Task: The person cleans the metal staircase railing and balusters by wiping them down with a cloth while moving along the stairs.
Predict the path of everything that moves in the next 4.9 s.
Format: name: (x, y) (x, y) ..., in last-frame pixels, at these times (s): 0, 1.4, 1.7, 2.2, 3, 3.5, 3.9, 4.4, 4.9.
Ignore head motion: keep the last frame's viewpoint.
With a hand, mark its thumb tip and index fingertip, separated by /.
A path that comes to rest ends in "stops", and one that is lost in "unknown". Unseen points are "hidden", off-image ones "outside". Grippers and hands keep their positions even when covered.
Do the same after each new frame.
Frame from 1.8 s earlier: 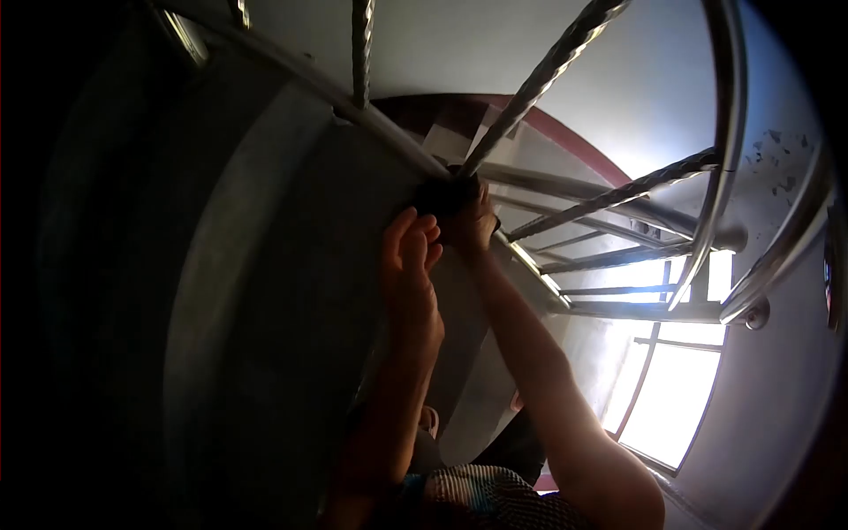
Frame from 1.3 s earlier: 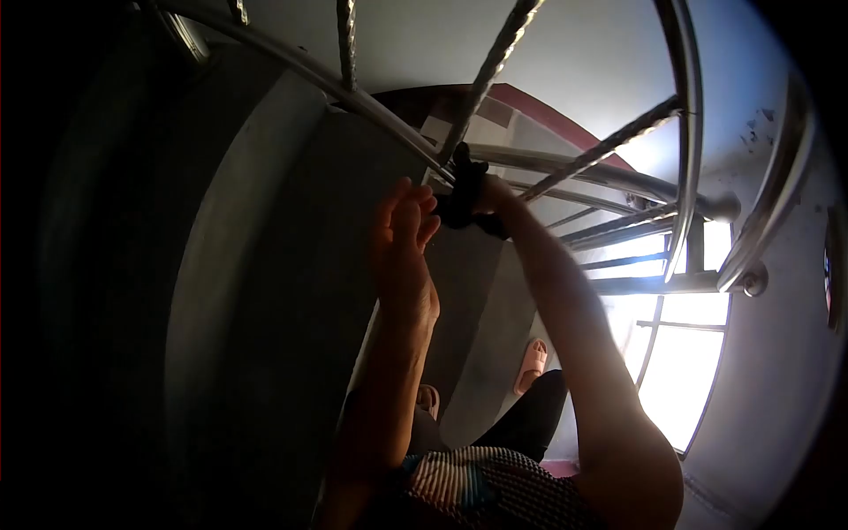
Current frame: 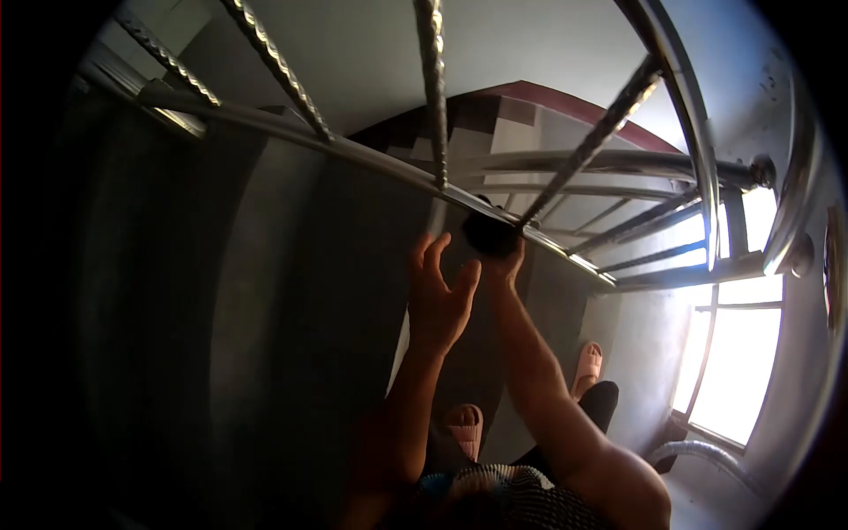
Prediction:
black cleaning cloth: (490, 231) (454, 144) (435, 166) (386, 62) (394, 161) (278, 174) (455, 186) (380, 196) (452, 153)
left hand: (474, 261)/(442, 238) (374, 279)/(358, 244) (374, 281)/(357, 244) (332, 259)/(340, 241) (331, 248)/(337, 231) (283, 272)/(286, 250) (287, 273)/(288, 253) (319, 250)/(322, 234) (298, 259)/(305, 240)
right hand: (515, 224)/(494, 208) (425, 152)/(437, 139) (451, 165)/(428, 134) (385, 89)/(389, 70) (400, 191)/(404, 155) (298, 190)/(283, 180) (441, 218)/(441, 210) (381, 189)/(377, 156) (417, 136)/(416, 134)

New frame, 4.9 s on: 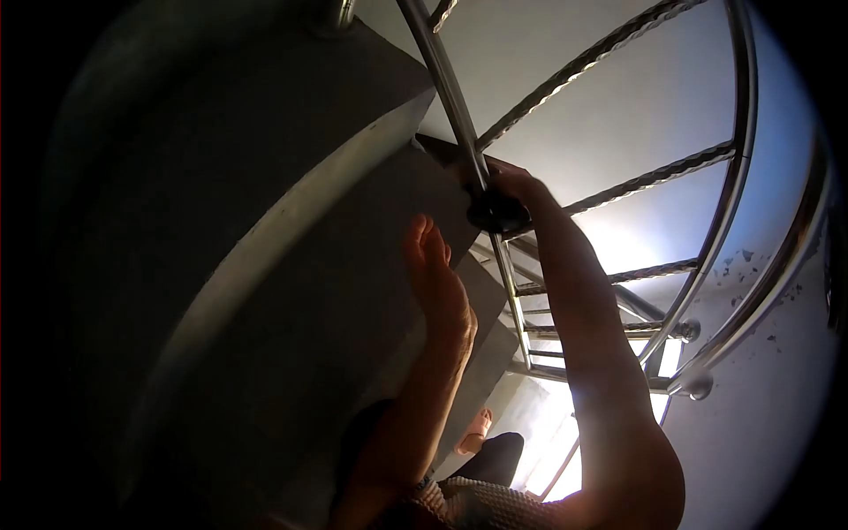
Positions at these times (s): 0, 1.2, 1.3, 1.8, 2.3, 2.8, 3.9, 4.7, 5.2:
black cleaning cloth: (496, 209) (627, 9) (613, 13) (485, 133) (504, 75) (445, 102) (425, 78) (513, 232) (564, 303)
left hand: (433, 232)/(426, 215) (476, 263)/(464, 232) (477, 260)/(464, 231) (479, 273)/(470, 245) (499, 277)/(489, 247) (462, 249)/(453, 227) (419, 245)/(415, 223) (511, 245)/(495, 234) (487, 289)/(507, 281)
right hand: (481, 180)/(476, 176) outside outside/(656, 4) (472, 147)/(490, 144) (511, 64)/(532, 24) (435, 104)/(452, 92) (416, 124)/(412, 117) (516, 217)/(504, 219) (608, 281)/(589, 275)

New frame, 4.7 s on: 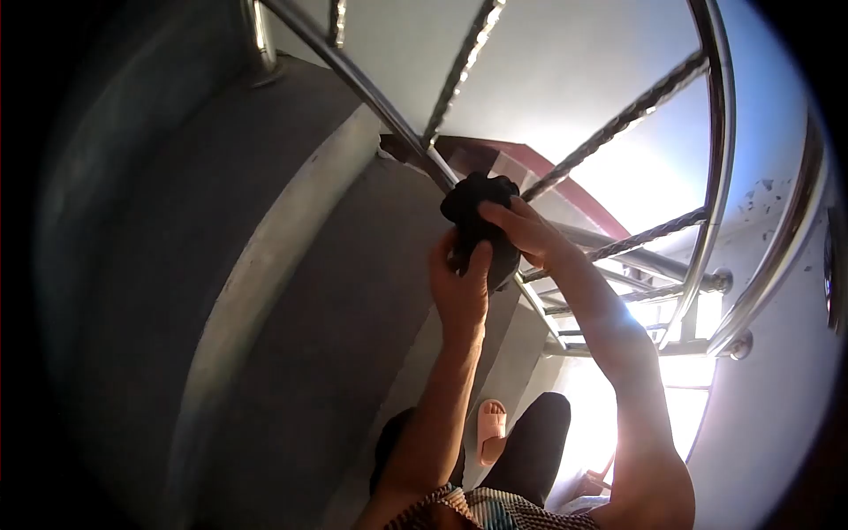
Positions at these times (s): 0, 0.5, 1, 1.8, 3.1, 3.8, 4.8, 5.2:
black cleaning cloth: (480, 225) (550, 295) (604, 399) hidden hidden hidden hidden hidden
left hand: (474, 242)/(461, 232) (449, 300)/(472, 285) (614, 394)/(667, 337) unknown
right hand: (477, 209)/(473, 212) (603, 256)/(580, 254) (581, 406)/(540, 382) unknown

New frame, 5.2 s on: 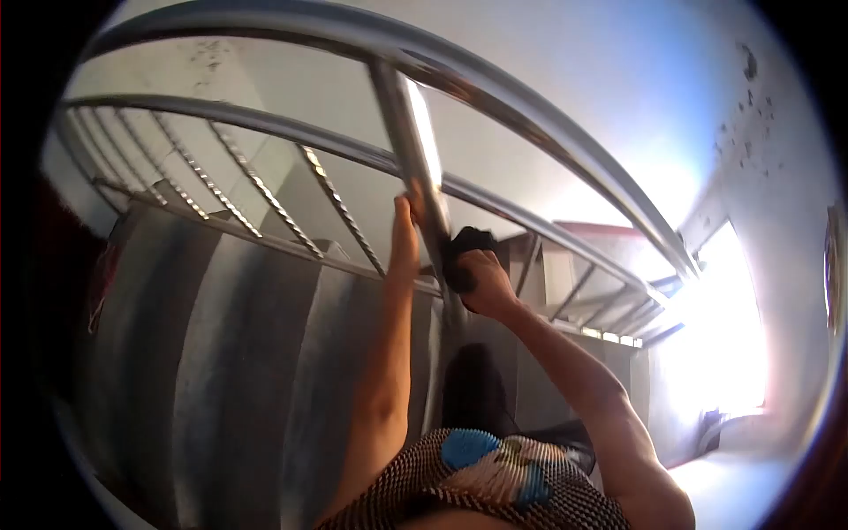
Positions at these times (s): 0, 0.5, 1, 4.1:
black cleaning cloth: (465, 253) (543, 263) (537, 267) (514, 334)
left hand: (402, 197)/(422, 193) (423, 194)/(412, 196) (427, 193)/(403, 190) (530, 256)/(514, 248)
right hand: (466, 286)/(458, 264) (533, 268)/(553, 254) (521, 272)/(537, 247) (529, 331)/(520, 324)

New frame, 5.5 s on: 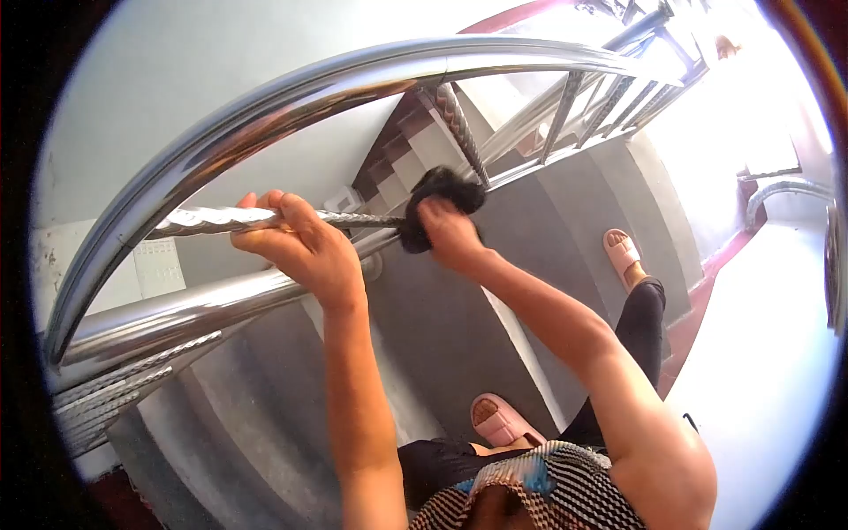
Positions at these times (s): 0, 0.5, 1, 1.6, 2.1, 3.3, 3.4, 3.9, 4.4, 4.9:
black cleaning cloth: (439, 201) (441, 199) (459, 235) (417, 212) (380, 265) (419, 234) (404, 236) (357, 254) (329, 255) (340, 251)
left hand: (285, 199)/(260, 197) (286, 200)/(258, 196) (284, 200)/(258, 196) (377, 367)/(337, 336) (323, 349)/(302, 328) (282, 375)/(275, 348) (289, 366)/(282, 339) (321, 352)/(310, 328) (292, 381)/(281, 354) (293, 384)/(283, 357)
right hand: (433, 239)/(423, 211) (452, 207)/(451, 206) (460, 235)/(463, 217) (426, 242)/(415, 222) (379, 279)/(371, 256) (426, 222)/(411, 220) (421, 220)/(398, 211) (336, 256)/(353, 244) (320, 277)/(312, 254) (351, 280)/(344, 252)

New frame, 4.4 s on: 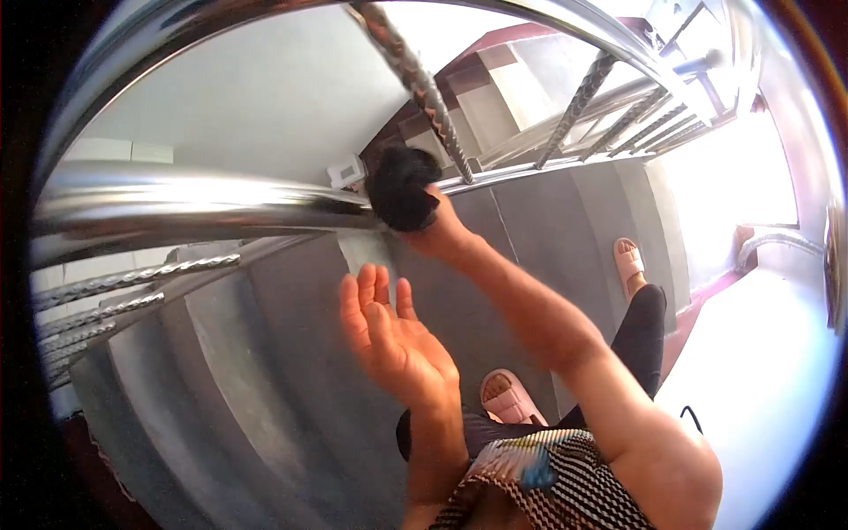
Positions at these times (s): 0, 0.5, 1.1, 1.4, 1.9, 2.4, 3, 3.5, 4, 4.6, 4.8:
black cleaning cloth: (403, 187) (392, 194) (416, 202) (417, 203) (506, 160) (459, 202) (532, 177) (496, 157) (504, 183) (476, 136) (467, 193)
left hand: (369, 307)/(347, 277) (371, 310)/(352, 280) (380, 308)/(363, 277) (373, 351)/(350, 306) (421, 342)/(401, 289) (446, 275)/(430, 241) (460, 247)/(439, 225) (451, 246)/(440, 224) (470, 253)/(458, 224) (449, 313)/(433, 269) (433, 293)/(413, 261)
right hand: (386, 208)/(383, 182) (400, 225)/(394, 197) (441, 207)/(436, 199) (451, 201)/(450, 193) (499, 172)/(503, 167) (468, 195)/(451, 194) (559, 163)/(523, 153) (494, 158)/(507, 133) (519, 165)/(523, 166) (479, 145)/(474, 112) (483, 175)/(470, 158)

